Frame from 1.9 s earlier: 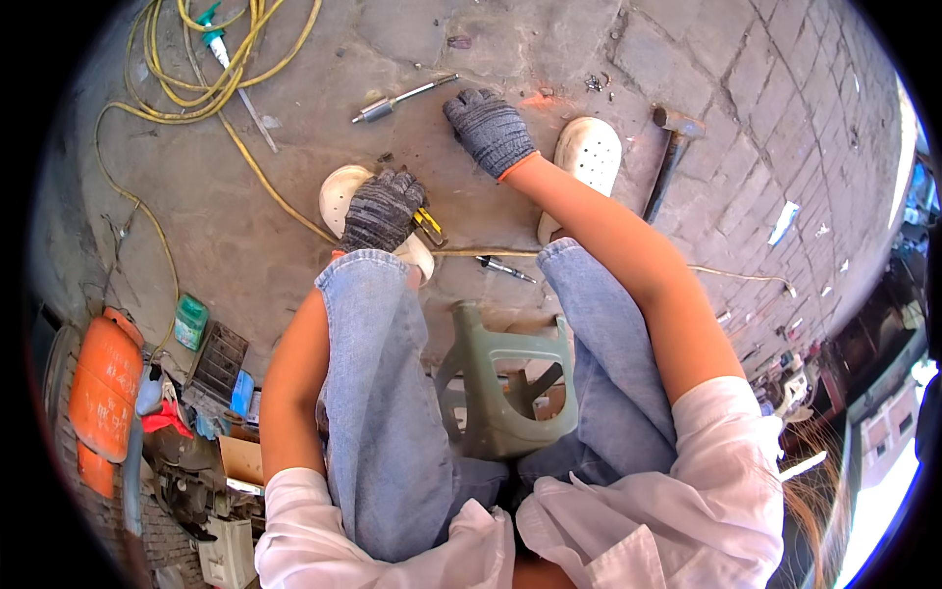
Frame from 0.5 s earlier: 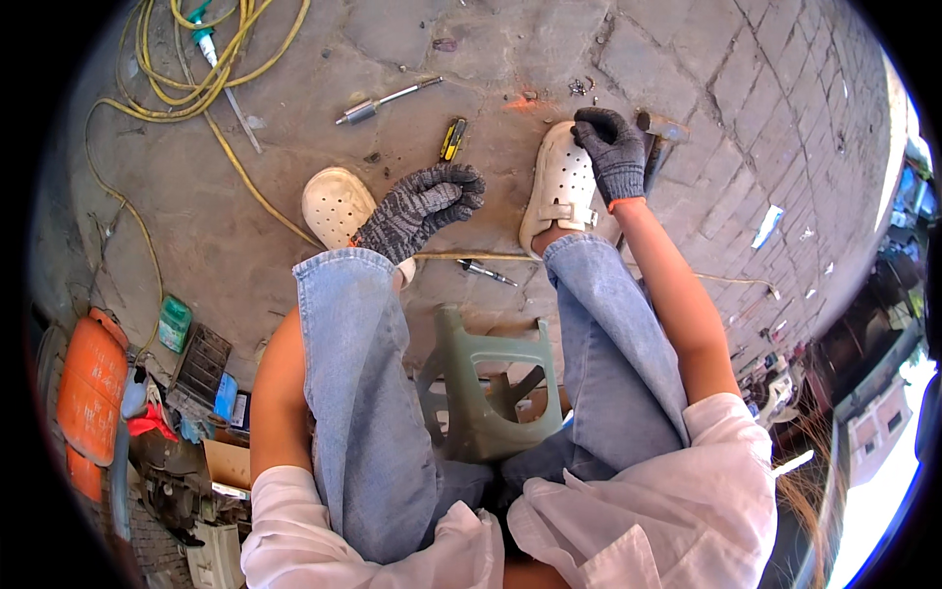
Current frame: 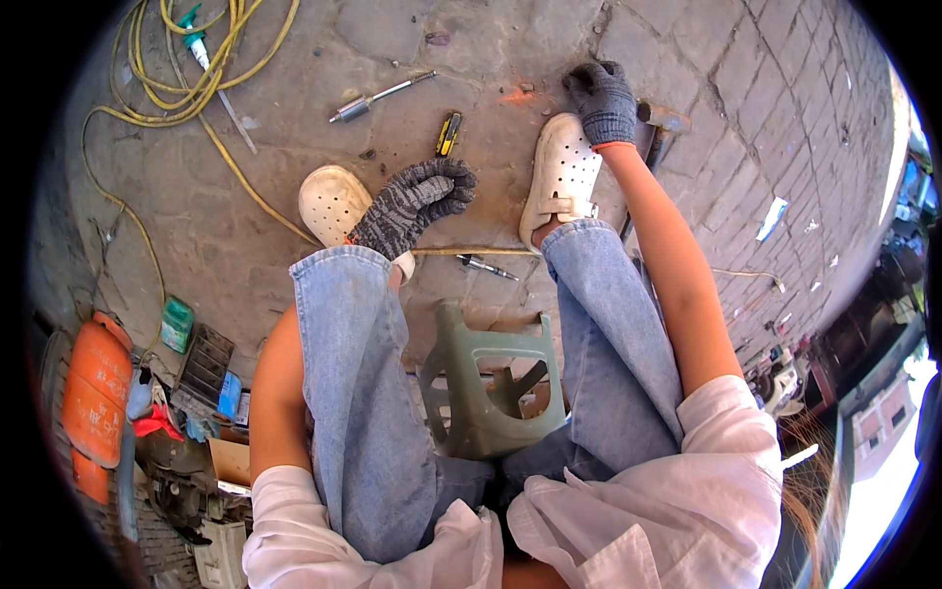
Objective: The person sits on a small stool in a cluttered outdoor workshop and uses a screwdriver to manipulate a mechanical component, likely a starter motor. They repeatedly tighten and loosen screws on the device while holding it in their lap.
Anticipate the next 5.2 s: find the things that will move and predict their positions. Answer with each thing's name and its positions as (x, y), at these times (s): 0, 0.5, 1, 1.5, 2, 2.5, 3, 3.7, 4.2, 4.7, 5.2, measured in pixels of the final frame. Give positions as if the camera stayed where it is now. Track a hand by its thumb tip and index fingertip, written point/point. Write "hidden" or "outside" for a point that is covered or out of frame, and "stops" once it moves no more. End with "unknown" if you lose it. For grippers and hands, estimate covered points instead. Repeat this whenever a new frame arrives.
small bunch of copper wire scraps: (566, 91) (552, 108) (538, 126) (513, 137) (506, 141) (532, 169) (466, 191) hidden hidden hidden hidden
left hand: (444, 182)/(460, 167) (455, 148)/(472, 138) (559, 116)/(565, 110) (521, 122)/(538, 116) (510, 116)/(528, 117) (552, 183)/(560, 157) (466, 164)/(485, 165) outside (484, 516)/(515, 473) (467, 280)/(478, 229) outside
right hand: (571, 83)/(582, 71) (576, 80)/(583, 73) (561, 136)/(562, 115) (588, 98)/(602, 83) (570, 89)/(577, 81) (547, 180)/(557, 150) (575, 78)/(580, 74) outside outside (760, 236)/(646, 177) (812, 528)/(815, 545)

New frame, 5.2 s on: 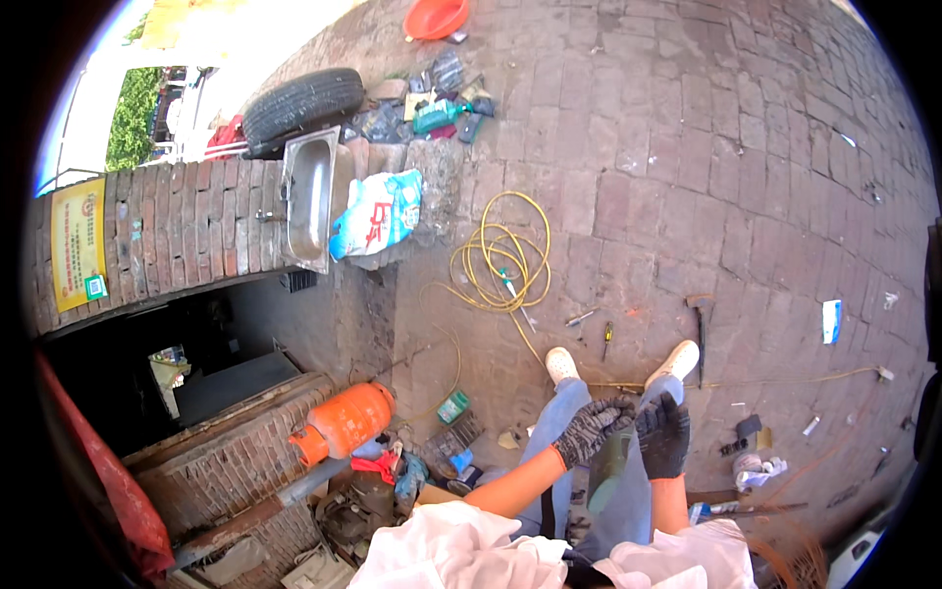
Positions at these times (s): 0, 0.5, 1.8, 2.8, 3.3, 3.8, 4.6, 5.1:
left hand: (614, 411)/(623, 402) (824, 412)/(838, 400) unknown
right hand: (685, 408)/(667, 397) (834, 496)/(830, 485) unknown

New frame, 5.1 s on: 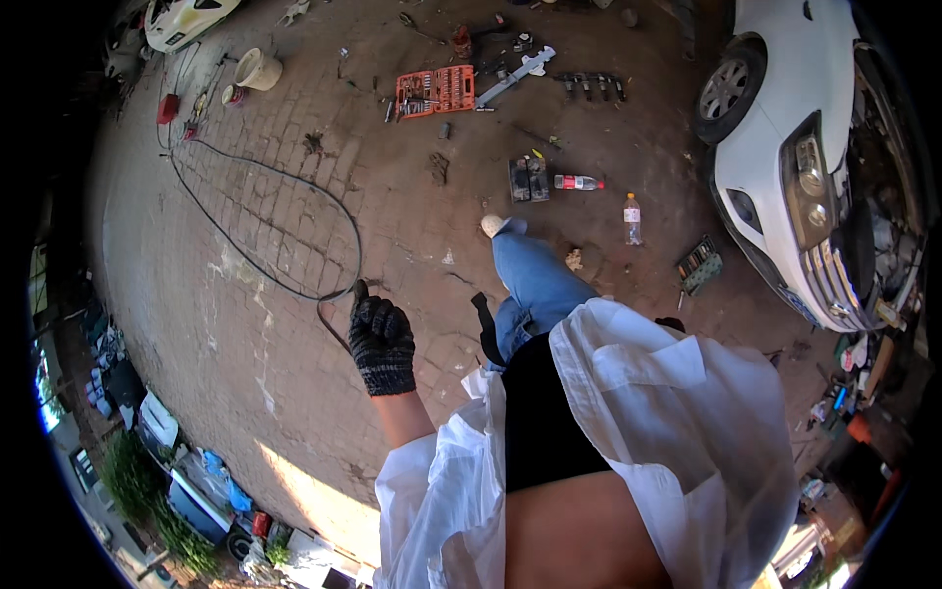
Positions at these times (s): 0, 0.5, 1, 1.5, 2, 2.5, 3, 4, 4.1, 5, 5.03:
left hand: (363, 303)/(363, 281) (265, 130)/(264, 130) (357, 16)/(362, 17) (427, 30)/(431, 31) (459, 38)/(460, 42) (461, 38)/(463, 47) (455, 35)/(465, 48) (451, 35)/(460, 43) (453, 36)/(458, 43) (433, 24)/(437, 26) (428, 21)/(432, 23)
right hand: (642, 328)/(639, 336) (509, 94)/(511, 100) (488, 63)/(486, 69) (491, 56)/(487, 62) (468, 58)/(465, 64) (459, 52)/(457, 54) (456, 43)/(455, 45) (458, 46)/(460, 47) (460, 48)/(462, 48) (449, 46)/(448, 50) (449, 44)/(448, 48)

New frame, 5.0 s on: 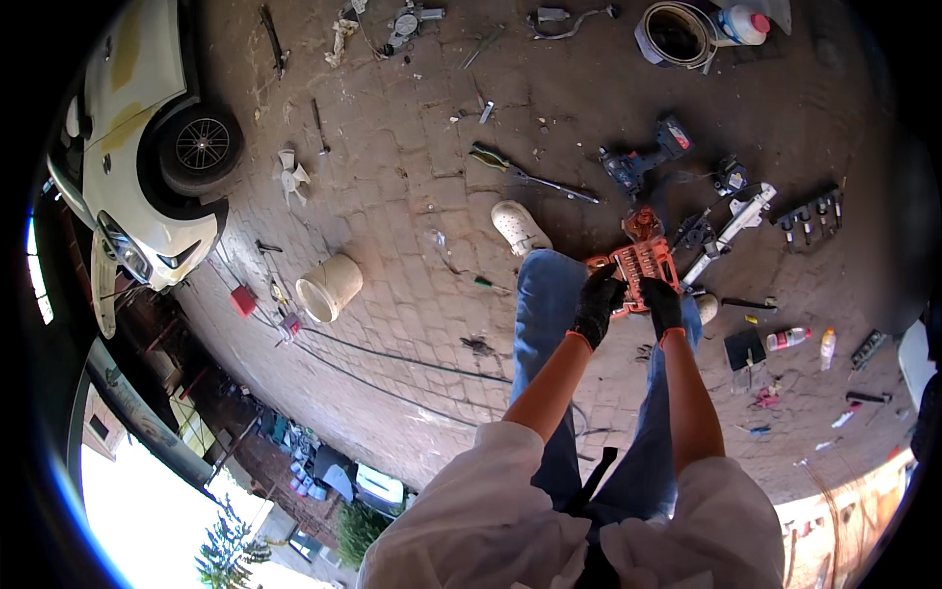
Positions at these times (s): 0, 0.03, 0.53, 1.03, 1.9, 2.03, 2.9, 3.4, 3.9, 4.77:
clear plastic container of copper wire: (642, 225) (642, 225) (642, 225) (642, 225) (642, 225) (642, 225) (642, 225) (642, 225) (515, 419) (596, 545)
window regulator motor with rail and cable: (408, 25) (408, 25) (408, 25) (408, 25) (412, 25) (413, 25) (374, 46) (420, 21) (608, 94) (853, 435)
left hand: (614, 277)/(618, 270) (604, 279)/(608, 270) (305, 192)/(347, 147) (395, 134)/(399, 134) (421, 37)/(395, 25) (424, 39)/(409, 27) (348, 74)/(362, 46) (388, 58)/(391, 43) (535, 129)/(554, 87) (846, 433)/(840, 419)
right hand: (645, 285)/(642, 283) (647, 287)/(644, 286) (599, 225)/(597, 222) (470, 92)/(472, 100) (419, 67)/(420, 72) (440, 68)/(440, 74) (612, 246)/(636, 263) (601, 224)/(603, 239) (472, 398)/(467, 403) (558, 525)/(555, 524)

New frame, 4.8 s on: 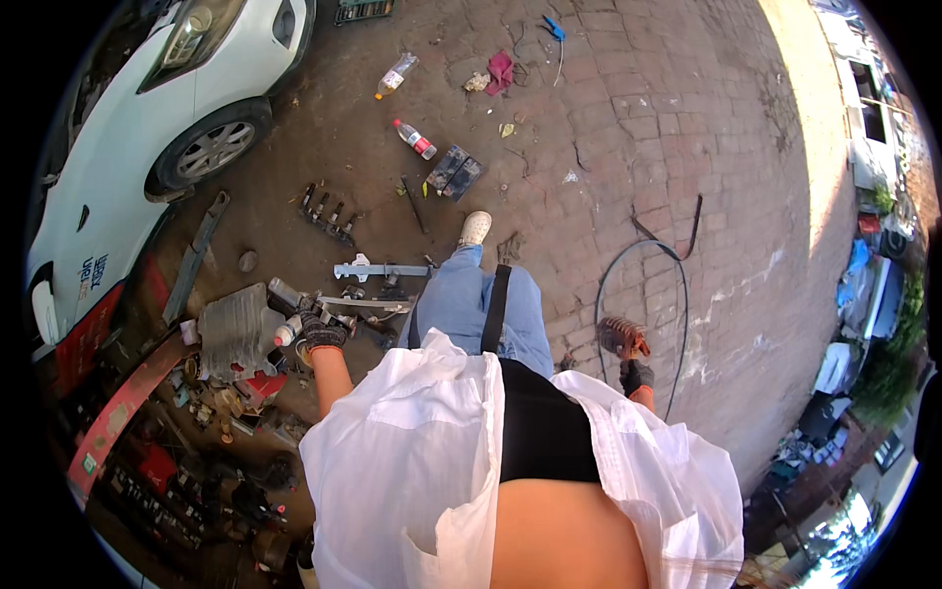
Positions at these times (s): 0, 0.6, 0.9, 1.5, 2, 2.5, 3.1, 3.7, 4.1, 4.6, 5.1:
clear plastic container of copper wire: (623, 337) (708, 87) outside outside hidden hidden hidden hidden hidden hidden hidden
window regulator motor with rail and cable: (299, 315) outside outside hidden hidden hidden hidden hidden hidden hidden hidden
left hand: (308, 294)/(314, 295) outside outside unknown
right hand: (628, 357)/(625, 362) (714, 116)/(711, 120) outside outside unknown

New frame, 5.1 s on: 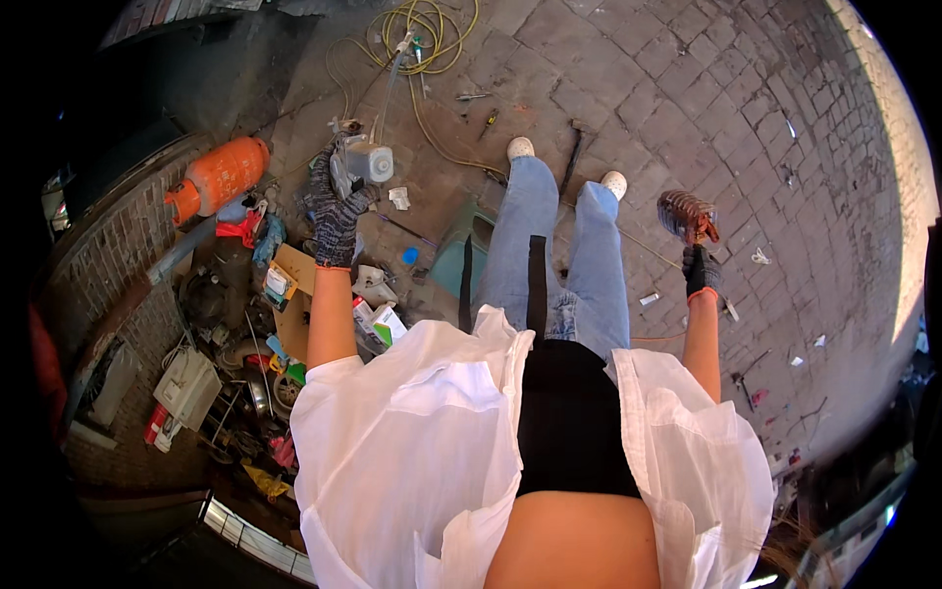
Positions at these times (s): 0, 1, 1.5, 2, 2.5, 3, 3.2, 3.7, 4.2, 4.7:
clear plastic container of copper wire: (687, 216) (625, 152) (642, 150) hidden hidden hidden hidden hidden hidden hidden
window regulator motor with rail and cable: (355, 162) (473, 148) (553, 151) (727, 254) (811, 356) (825, 408) (841, 406) (875, 385) (893, 377) (869, 410)
left hand: (369, 189)/(336, 149) (483, 162)/(483, 157) (547, 154)/(566, 145) (747, 310)/(764, 288) (829, 377)/(821, 375) (826, 441)/(830, 417) (838, 443)/(842, 422) (866, 397)/(869, 387) (886, 381)/(886, 376) (850, 420)/(850, 419)
right hand: (697, 243)/(691, 244) (615, 172)/(624, 173) (627, 200)/(620, 198) (706, 297)/(698, 269) (762, 380)/(764, 372) (793, 424)/(795, 417) (805, 422)/(810, 415) (841, 393)/(843, 383) (800, 418)/(795, 419) (862, 432)/(856, 429)

